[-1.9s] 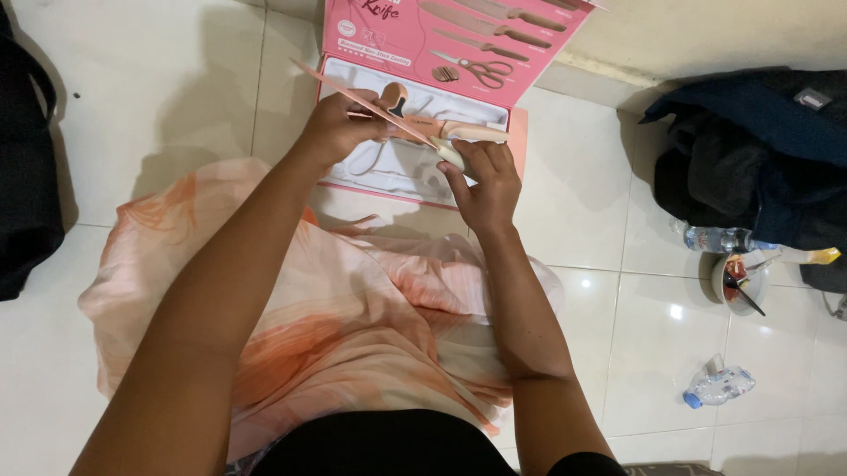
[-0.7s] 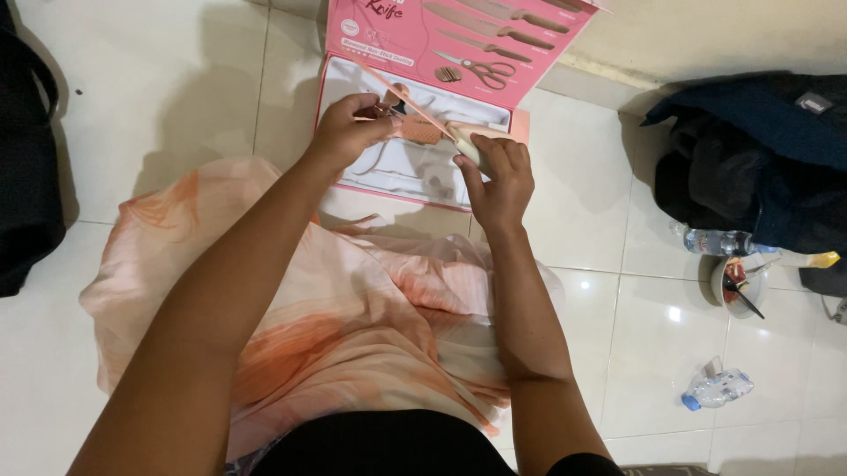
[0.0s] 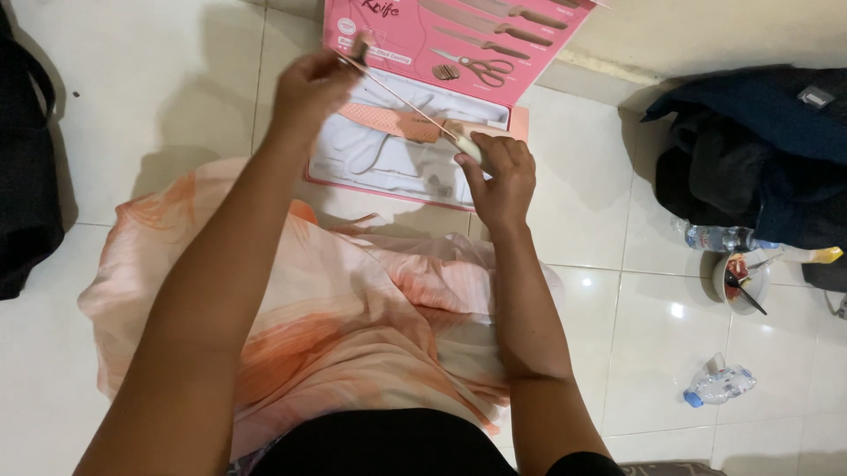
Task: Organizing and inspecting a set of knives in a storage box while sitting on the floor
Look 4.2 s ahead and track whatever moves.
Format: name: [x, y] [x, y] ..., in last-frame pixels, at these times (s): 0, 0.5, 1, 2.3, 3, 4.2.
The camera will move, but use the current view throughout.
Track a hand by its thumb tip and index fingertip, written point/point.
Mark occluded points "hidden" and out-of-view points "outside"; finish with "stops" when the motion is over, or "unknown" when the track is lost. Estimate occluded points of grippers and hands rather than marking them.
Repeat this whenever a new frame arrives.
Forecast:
small pink and black knife sharpener: [356, 56] [329, 46] [391, 105] [268, 15] [375, 79] [353, 54]
left hand: [359, 76]/[356, 67] [336, 62]/[330, 73] [395, 127]/[379, 104] [284, 33]/[279, 43] [378, 94]/[376, 88] [352, 71]/[341, 67]

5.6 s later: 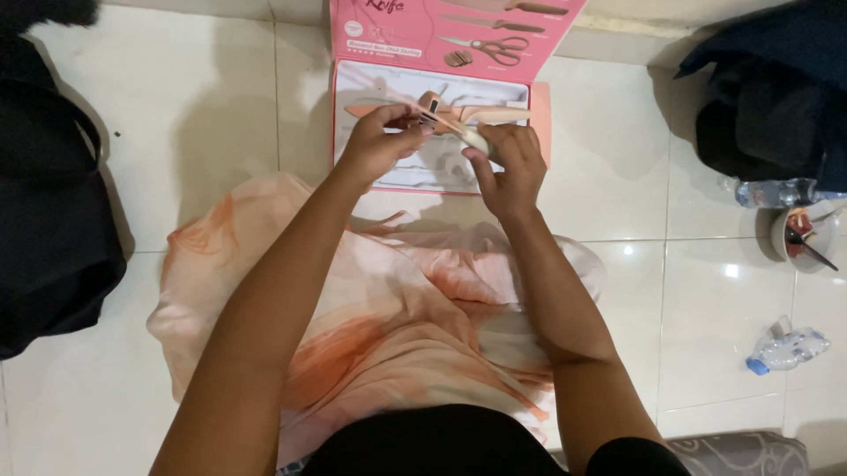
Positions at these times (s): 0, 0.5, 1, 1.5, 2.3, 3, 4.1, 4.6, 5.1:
pink knife with cream handle: [434, 118] [425, 112] [491, 69] [445, 110] [474, 70] [519, 69] [551, 68] [561, 65] [424, 92]
small pink and black knife sharpener: [426, 112] [414, 100] [351, 59] [421, 105] [407, 98] [474, 122] [489, 99] [487, 101] [449, 106]
left hand: [432, 126]/[416, 113] [414, 119]/[401, 104] [352, 78]/[347, 83] [430, 119]/[416, 108] [409, 111]/[403, 109] [422, 162]/[381, 100] [369, 181]/[345, 141] [475, 156]/[438, 115] [436, 149]/[427, 127]
right hand: [464, 149]/[480, 130] [466, 148]/[479, 127] [511, 126]/[525, 111] [464, 147]/[475, 125] [469, 146]/[485, 118] [479, 131]/[494, 128] [497, 119]/[513, 118] [496, 121]/[508, 123] [427, 166]/[445, 148]

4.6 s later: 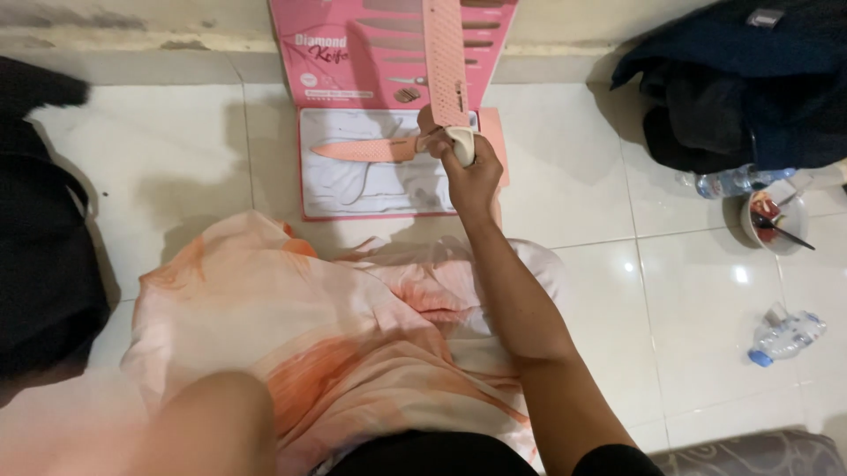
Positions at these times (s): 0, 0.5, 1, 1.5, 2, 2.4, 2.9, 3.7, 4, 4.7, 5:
pink knife with cream handle: [449, 82] [342, 122] [339, 141] [427, 111] [333, 151] [419, 128] [345, 152] [385, 168] stops
small pink and black knife sharpener: [426, 128] [392, 137] [359, 145] [259, 108] [367, 150] [266, 106] [366, 151] [292, 119] [298, 117] [295, 112] [320, 124]
pink cleaver: [495, 143] [495, 143] [495, 143] [495, 143] [495, 143] [495, 143] [495, 143] [495, 143] [495, 143] [504, 144] [522, 129]
left hand: [413, 175]/[382, 146] [388, 176]/[379, 159] [370, 167]/[362, 157] [278, 118]/[273, 126] [376, 171]/[368, 173] [282, 124]/[281, 128] [374, 164]/[367, 161] [302, 129]/[299, 125] [306, 126]/[306, 124] [303, 119]/[304, 118] [326, 136]/[328, 132]
right hand: [437, 145]/[449, 145] [380, 193]/[394, 174] [398, 172]/[407, 157] [474, 144]/[485, 129] [399, 175]/[407, 161] [457, 148]/[471, 139] [408, 171]/[419, 156] [419, 171]/[410, 157] [518, 177]/[522, 163] [509, 193]/[529, 182] [535, 165]/[540, 170]

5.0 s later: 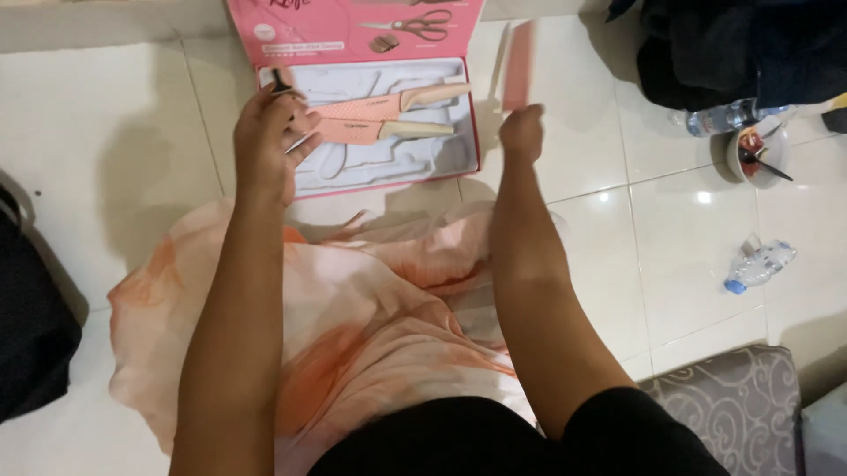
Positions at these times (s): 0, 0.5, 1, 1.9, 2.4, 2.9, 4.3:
small pink and black knife sharpener: [281, 87] [334, 134] [351, 121] [347, 148] [245, 82] [337, 115] [334, 112]
pink cleaver: [517, 79] [315, 130] [287, 148] [302, 124] [362, 88] [282, 152] [277, 149]
left hand: [290, 103]/[292, 96] [338, 146]/[322, 129] [362, 148]/[346, 130] [359, 150]/[348, 141] [260, 97]/[259, 104] [328, 130]/[324, 133] [338, 135]/[314, 125]
right hand: [522, 113]/[525, 118] [395, 137]/[398, 133] [379, 145]/[381, 143] [385, 132]/[389, 128] [435, 104]/[433, 111] [384, 144]/[369, 137] [382, 143]/[366, 138]

